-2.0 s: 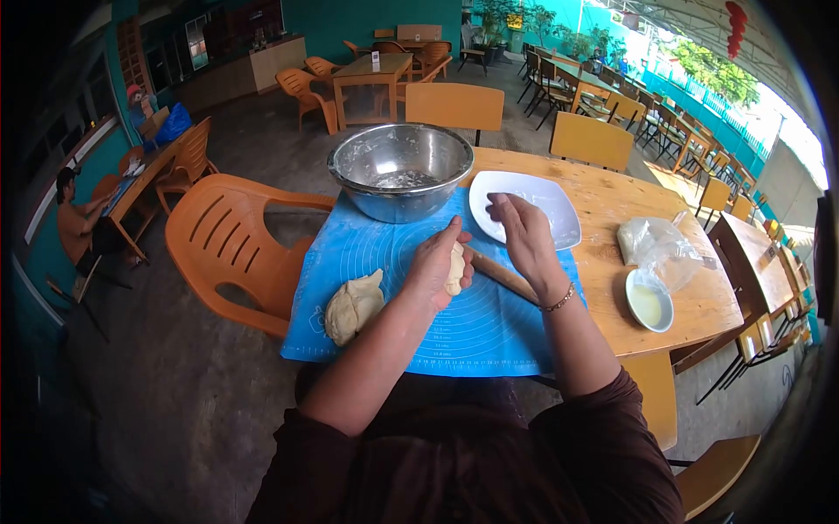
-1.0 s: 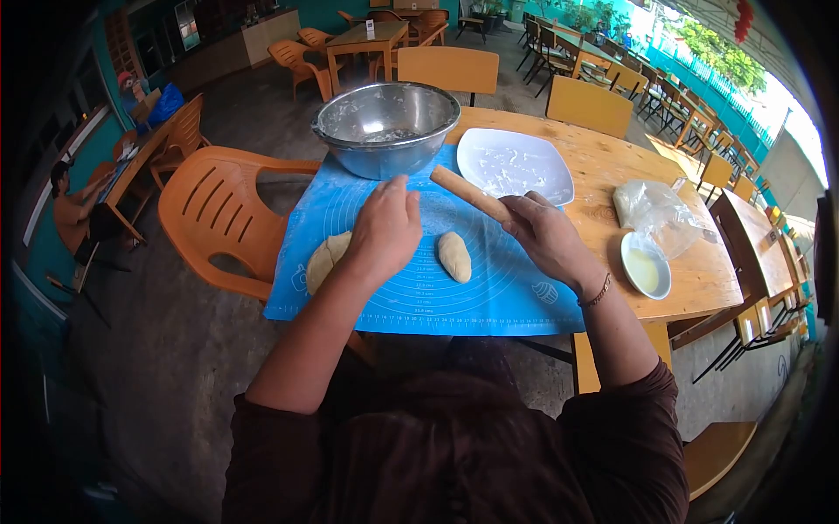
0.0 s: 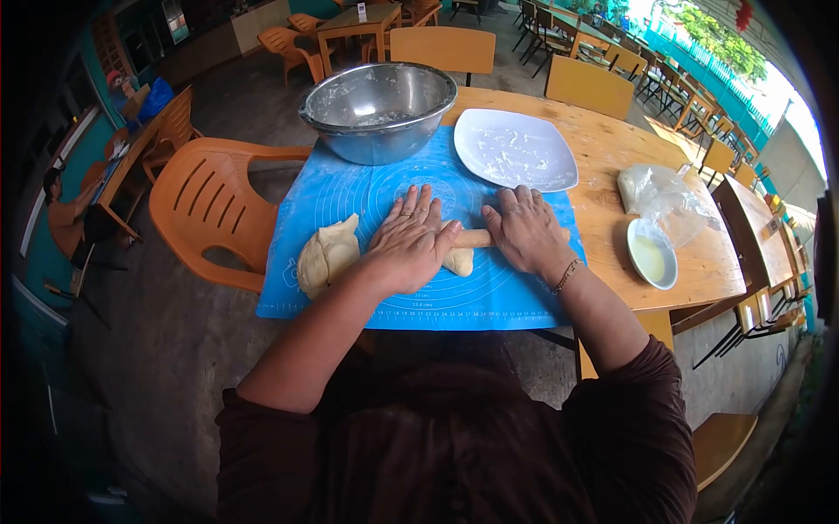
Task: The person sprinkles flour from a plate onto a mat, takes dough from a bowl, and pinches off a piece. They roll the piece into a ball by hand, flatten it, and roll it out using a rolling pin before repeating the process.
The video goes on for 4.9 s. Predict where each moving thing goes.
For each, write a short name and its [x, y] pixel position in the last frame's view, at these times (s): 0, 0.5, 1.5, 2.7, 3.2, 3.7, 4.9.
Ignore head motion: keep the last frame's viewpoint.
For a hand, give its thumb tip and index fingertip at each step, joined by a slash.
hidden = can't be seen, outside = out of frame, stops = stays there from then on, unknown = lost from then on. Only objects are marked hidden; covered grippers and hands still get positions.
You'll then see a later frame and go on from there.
wooden rolling pin: [473, 238] [468, 254] [463, 281] [462, 254] [462, 229] [464, 236] [458, 216]
small piece of dough: [458, 254] [456, 255] [450, 264] [453, 271] [450, 268] [452, 267] [449, 258]
left hand: [453, 223]/[430, 198] [444, 265]/[436, 221] [417, 336]/[432, 283] [453, 258]/[422, 217] [453, 206]/[418, 189] [449, 217]/[416, 181] [445, 187]/[406, 161]
right hand: [489, 213]/[505, 204] [485, 241]/[506, 203] unknown

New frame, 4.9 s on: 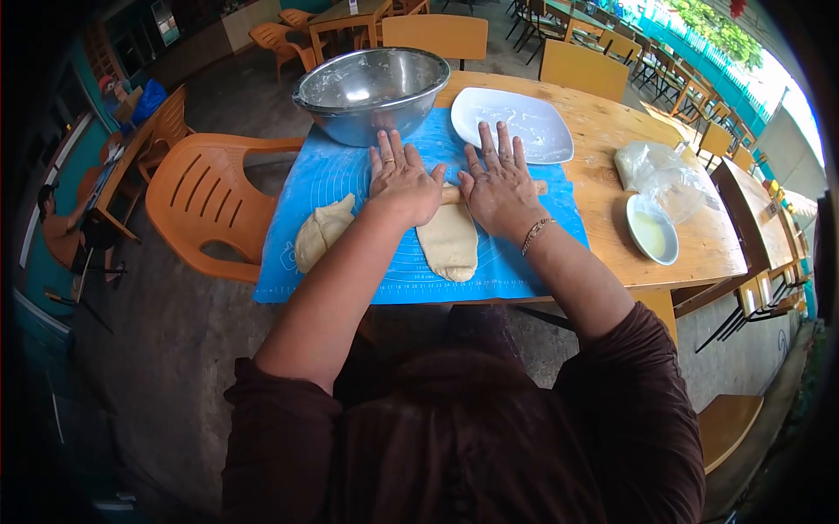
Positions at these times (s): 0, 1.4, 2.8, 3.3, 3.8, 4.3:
wooden rolling pin: [455, 194] [570, 205] [474, 207] [471, 216] [474, 231] [475, 250]
small piece of dough: [447, 236] [490, 185] [455, 220] stops
left hand: [441, 165]/[401, 142] [508, 167]/[496, 159] [443, 199]/[430, 188] [450, 254]/[423, 198] [449, 302]/[424, 226] [433, 306]/[426, 255]
right hand: [464, 175]/[473, 141] [580, 246]/[591, 241] [493, 200]/[493, 199] [506, 214]/[532, 180] [510, 259]/[536, 203] [525, 285]/[539, 239]

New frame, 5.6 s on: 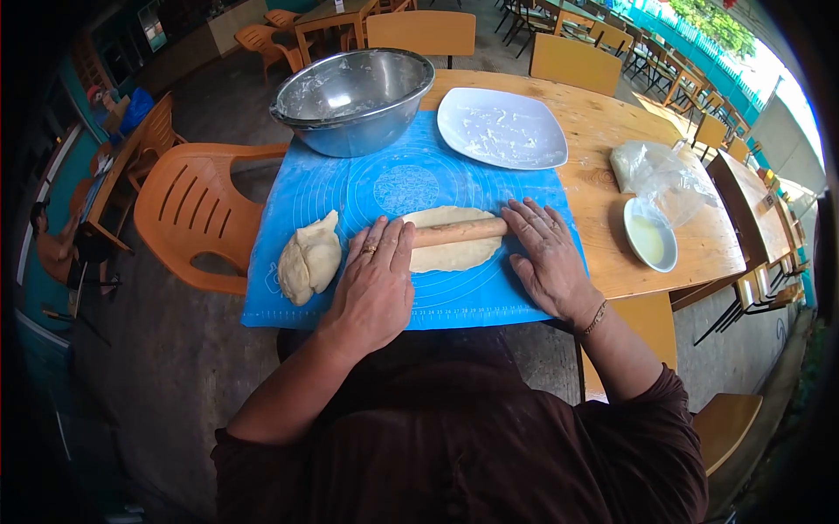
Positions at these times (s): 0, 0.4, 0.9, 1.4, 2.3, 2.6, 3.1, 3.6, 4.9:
wooden rolling pin: [455, 232] [454, 243] [453, 255] [466, 253] [457, 293] [455, 232] [457, 220] [463, 205] [468, 193]
left hand: [404, 271]/[405, 224] [402, 289]/[406, 238] [398, 306]/[404, 262] [464, 233]/[431, 183] [428, 303]/[437, 271] [428, 238]/[442, 210] [471, 214]/[418, 176] [451, 177]/[414, 162] [461, 158]/[429, 150]
right hand: [519, 258]/[511, 209] [526, 277]/[521, 226] [527, 300]/[524, 248] [496, 233]/[522, 191] [535, 309]/[525, 279] [530, 250]/[521, 221] [501, 220]/[515, 196] [490, 195]/[513, 189] [510, 208]/[516, 201]

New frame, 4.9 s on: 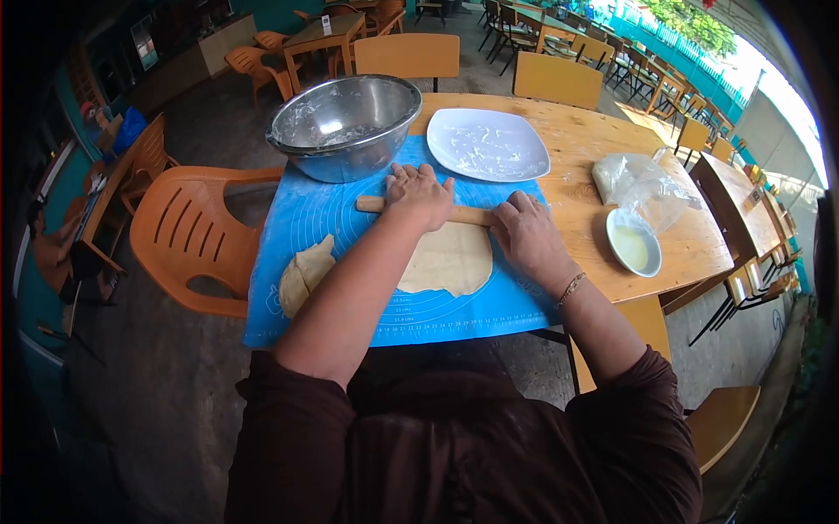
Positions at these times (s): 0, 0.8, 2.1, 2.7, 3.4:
wooden rolling pin: [456, 214] [446, 248] [446, 241] [458, 255] [454, 272]
left hand: [449, 181]/[418, 173] [420, 293]/[412, 249] [426, 281]/[406, 232] [436, 257]/[414, 206] [451, 266]/[428, 221]
right hand: [497, 226]/[502, 219] [511, 248]/[502, 231] [500, 232]/[502, 208] [511, 234]/[512, 213] [483, 274]/[507, 228]

